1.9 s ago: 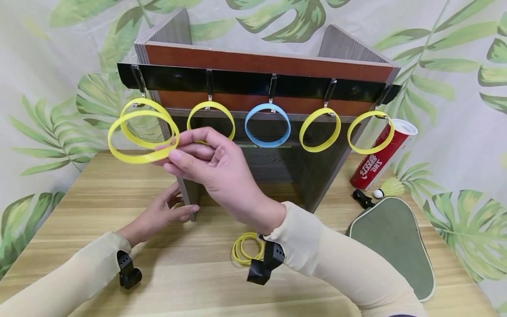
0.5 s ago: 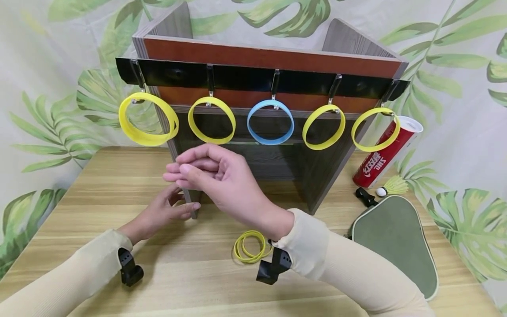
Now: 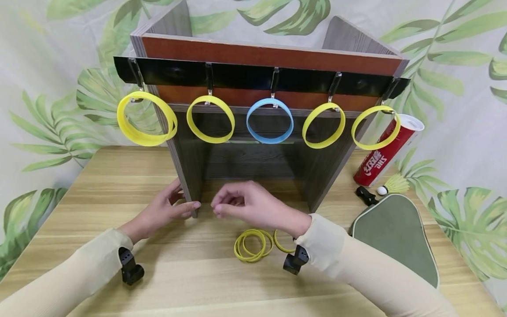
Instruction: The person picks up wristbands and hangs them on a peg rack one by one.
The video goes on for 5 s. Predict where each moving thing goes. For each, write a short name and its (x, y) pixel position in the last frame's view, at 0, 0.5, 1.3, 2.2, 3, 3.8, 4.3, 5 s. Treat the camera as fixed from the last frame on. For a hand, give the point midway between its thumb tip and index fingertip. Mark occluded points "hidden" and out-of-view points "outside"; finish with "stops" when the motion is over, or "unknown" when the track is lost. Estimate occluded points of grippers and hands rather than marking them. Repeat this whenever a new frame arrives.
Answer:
yellow wristband: (250, 245) (250, 245) (247, 241) (228, 230) (216, 167) (212, 119) stops
right hand: (207, 209) (229, 234) (232, 229) (229, 216) (232, 166) (224, 132) (220, 137) (221, 149)

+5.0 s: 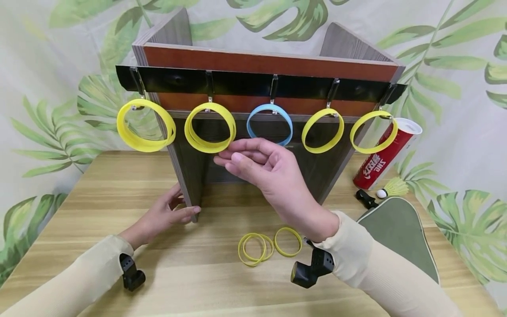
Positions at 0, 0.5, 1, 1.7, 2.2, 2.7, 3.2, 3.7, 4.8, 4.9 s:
yellow wristband: (252, 250) (252, 250) (252, 250) (252, 251) (253, 248) (249, 240) (240, 224) (242, 199) (273, 124) (271, 125)
right hand: (221, 154) (226, 191) (243, 220) (245, 236) (248, 234) (247, 228) (245, 219) (250, 196) (276, 140) (275, 141)

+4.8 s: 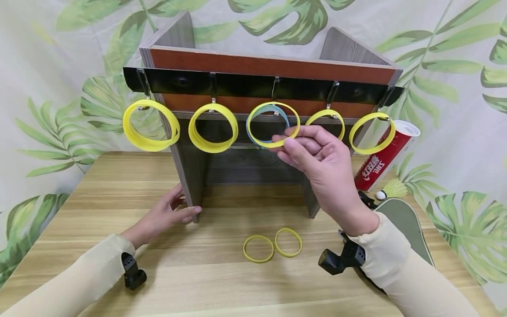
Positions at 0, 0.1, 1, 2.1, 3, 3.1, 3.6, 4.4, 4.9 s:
yellow wristband: (288, 242) (288, 242) (288, 242) (288, 242) (282, 240) (282, 239) (276, 228) (303, 161) (326, 130)
right hand: (277, 141) (276, 142) (266, 167) (276, 229) (279, 230) (279, 228) (278, 220) (308, 165) (327, 139)

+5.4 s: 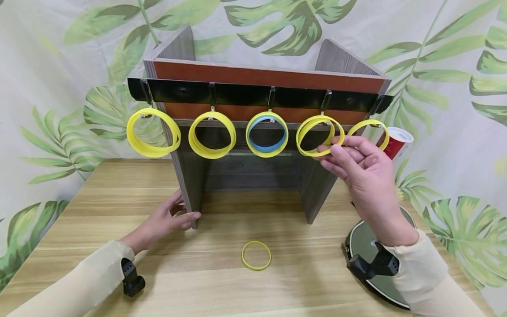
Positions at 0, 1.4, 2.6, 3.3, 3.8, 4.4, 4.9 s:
yellow wristband: (256, 255) (256, 255) (256, 253) (278, 231) (311, 195) (371, 142) (367, 137)
right hand: (321, 146) (258, 239) (257, 241) (282, 220) (318, 190) (376, 143) (371, 140)

